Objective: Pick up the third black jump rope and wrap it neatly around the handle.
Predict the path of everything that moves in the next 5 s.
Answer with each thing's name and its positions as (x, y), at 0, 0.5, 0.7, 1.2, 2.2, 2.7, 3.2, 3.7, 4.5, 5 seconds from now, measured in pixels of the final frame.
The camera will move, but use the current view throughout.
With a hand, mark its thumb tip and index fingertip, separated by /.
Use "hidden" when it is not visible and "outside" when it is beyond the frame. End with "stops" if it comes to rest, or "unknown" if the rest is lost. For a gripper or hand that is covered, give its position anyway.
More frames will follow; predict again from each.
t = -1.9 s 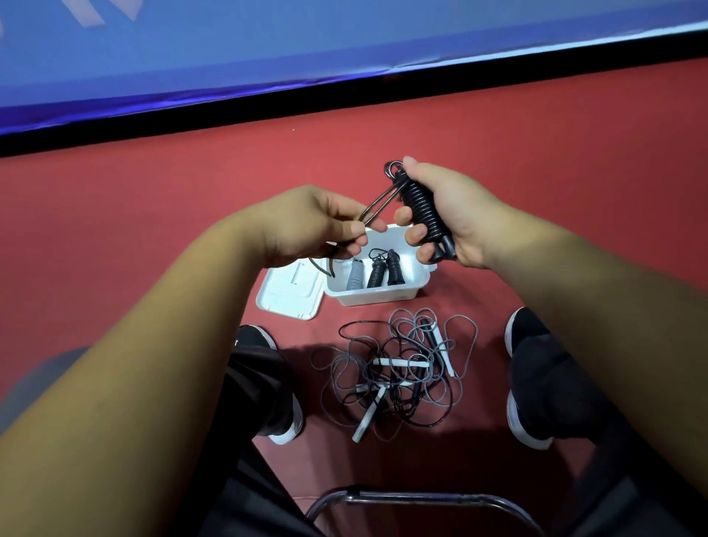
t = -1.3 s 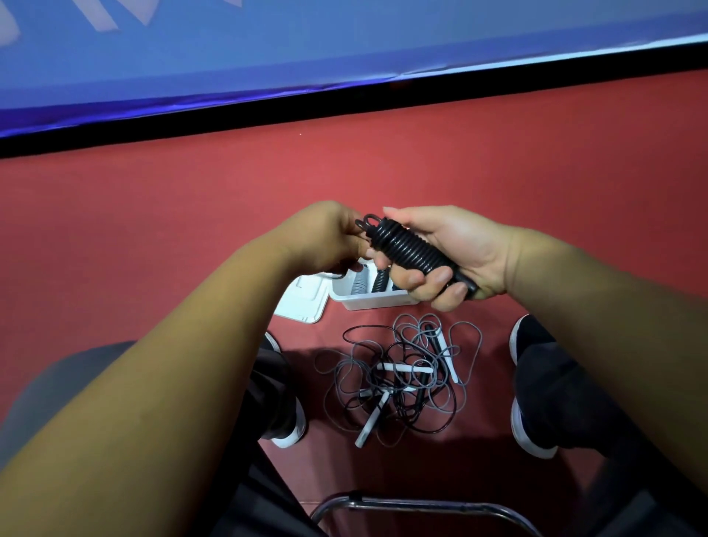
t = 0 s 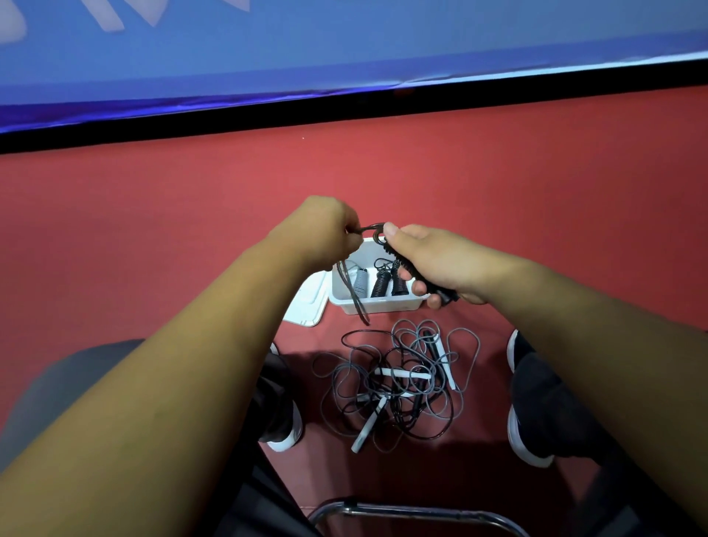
coiled black jump rope: (409, 265) (425, 253) (420, 255) (422, 241) (432, 229) (414, 239) (414, 268) (407, 289) (418, 249) (416, 254)
left hand: (354, 240)/(355, 242) (374, 239)/(388, 235) (357, 247)/(359, 256) (378, 231)/(379, 228) (378, 219)/(388, 221) (367, 239)/(363, 249) (362, 254)/(365, 255) (370, 243)/(373, 233) (391, 217)/(377, 226) (381, 233)/(376, 230)
right hand: (385, 225)/(384, 252) (406, 202)/(395, 232) (398, 214)/(398, 241) (408, 189)/(401, 229) (413, 178)/(412, 213) (396, 196)/(398, 229) (383, 232)/(370, 286) (366, 257)/(378, 295) (396, 200)/(391, 226) (397, 201)/(389, 229)

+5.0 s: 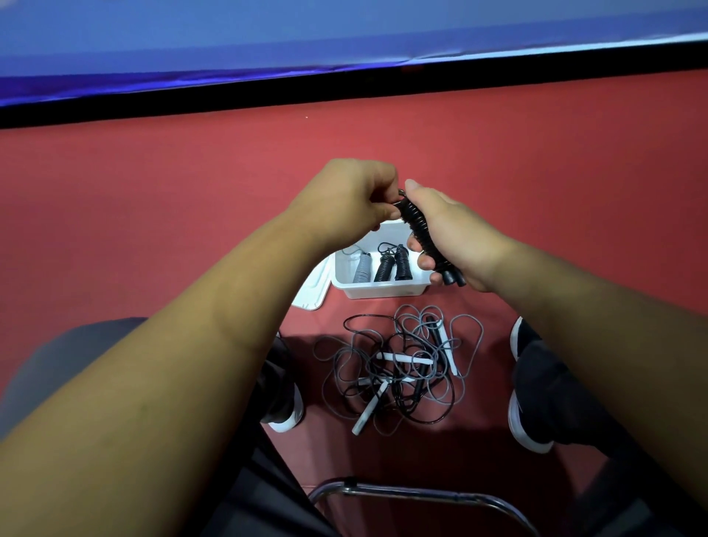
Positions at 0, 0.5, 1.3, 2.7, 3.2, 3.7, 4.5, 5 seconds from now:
coiled black jump rope: (425, 236) (418, 230) (399, 225) (431, 228) (428, 240) (432, 242) (426, 234) (428, 233)
left hand: (389, 212)/(384, 209) (389, 172)/(373, 191) (343, 178)/(359, 186) (386, 199)/(392, 189) (379, 211)/(391, 205) (387, 208)/(391, 203) (394, 189)/(396, 179) (401, 182)/(398, 176)
right hand: (407, 179)/(397, 209) (401, 177)/(394, 199) (389, 193)/(393, 211) (409, 185)/(402, 214) (404, 198)/(402, 227) (408, 200)/(401, 234) (413, 187)/(396, 210) (419, 182)/(402, 212)

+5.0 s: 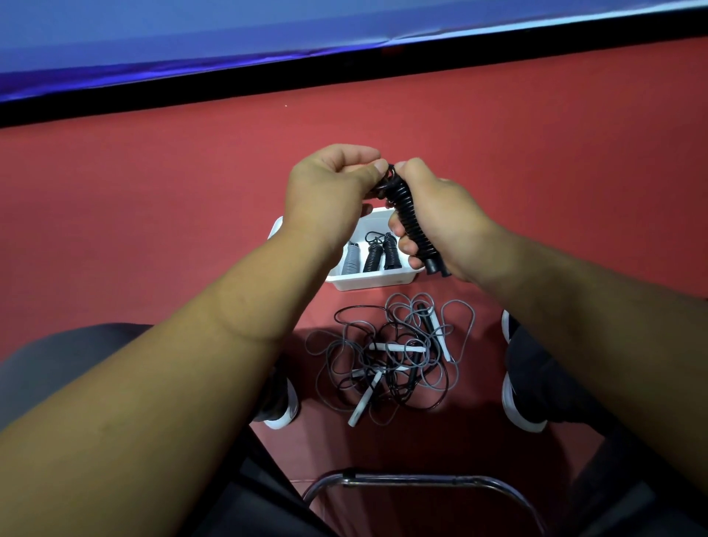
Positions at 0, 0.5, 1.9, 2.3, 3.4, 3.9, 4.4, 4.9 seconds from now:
left hand: (379, 169)/(376, 162) (365, 196)/(382, 178) (372, 182)/(375, 175) (379, 175)/(378, 175) (364, 185)/(378, 176) (366, 188)/(372, 179) (372, 173)/(376, 170) (372, 178)/(378, 161)

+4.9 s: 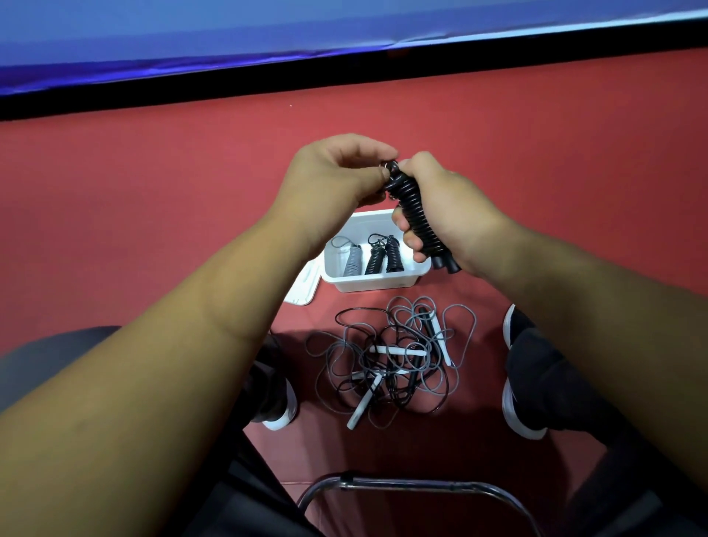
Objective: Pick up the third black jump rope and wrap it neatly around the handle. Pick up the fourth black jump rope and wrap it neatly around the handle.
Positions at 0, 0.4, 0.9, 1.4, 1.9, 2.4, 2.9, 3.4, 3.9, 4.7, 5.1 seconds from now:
coiled black jump rope: (417, 218) (417, 224) (401, 207) (398, 206) (392, 195) (388, 209) (395, 202) (400, 223) (404, 256) stops
left hand: (380, 180)/(387, 164) (382, 182)/(384, 178) (365, 151)/(367, 143) (363, 192)/(374, 187) (344, 161)/(350, 164) (348, 188)/(344, 175) (357, 195)/(357, 184) (354, 221)/(359, 222) (354, 251)/(364, 251) (328, 301)/(326, 310) (354, 312)/(348, 320)
right hand: (401, 164)/(389, 191) (402, 177)/(381, 208) (373, 170)/(382, 193) (373, 211)/(387, 201) (372, 196)/(375, 185) (377, 221)/(382, 190) (385, 215)/(391, 200) (395, 231)/(404, 231) (410, 236)/(415, 235) (428, 292)/(432, 296) (400, 309)/(400, 317)

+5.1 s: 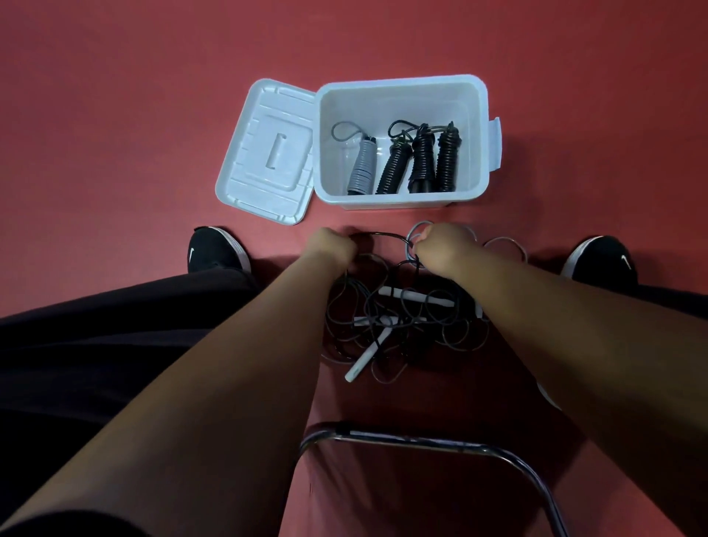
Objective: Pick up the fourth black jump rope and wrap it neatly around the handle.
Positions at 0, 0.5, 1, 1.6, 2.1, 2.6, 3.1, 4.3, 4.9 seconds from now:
loose black jump rope: (400, 304) (400, 300) (414, 292) hidden hidden hidden hidden (569, 127) outside
left hand: (362, 244)/(352, 253) (392, 244)/(402, 245) (566, 50)/(584, 20) unknown
right hand: (427, 245)/(425, 255) (419, 274)/(412, 226) (425, 296)/(410, 226) unknown

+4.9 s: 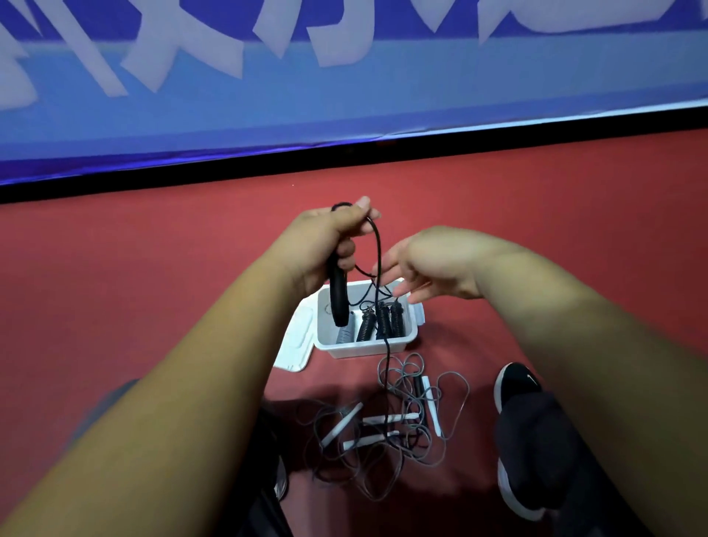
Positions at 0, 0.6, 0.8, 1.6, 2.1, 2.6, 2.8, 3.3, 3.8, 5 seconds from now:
loose black jump rope: (371, 277) (381, 267) (378, 269) (365, 271) (381, 275) (385, 270) (386, 272) (369, 279) (358, 294) (351, 300)
left hand: (371, 206)/(376, 218) (382, 221)/(397, 253) (382, 246)/(391, 266) (334, 210)/(351, 208) (378, 250)/(389, 266) (383, 232)/(393, 249) (382, 222)/(393, 235) (336, 202)/(351, 212) (354, 300)/(376, 300) (348, 288)/(359, 294)
right hand: (408, 274)/(378, 276) (419, 191)/(414, 191) (427, 194)/(422, 192) (377, 217)/(375, 223) (433, 200)/(429, 194) (430, 219)/(423, 223) (422, 228)/(411, 239) (374, 288)/(371, 304) (390, 214)/(383, 219) (375, 245)/(372, 255)

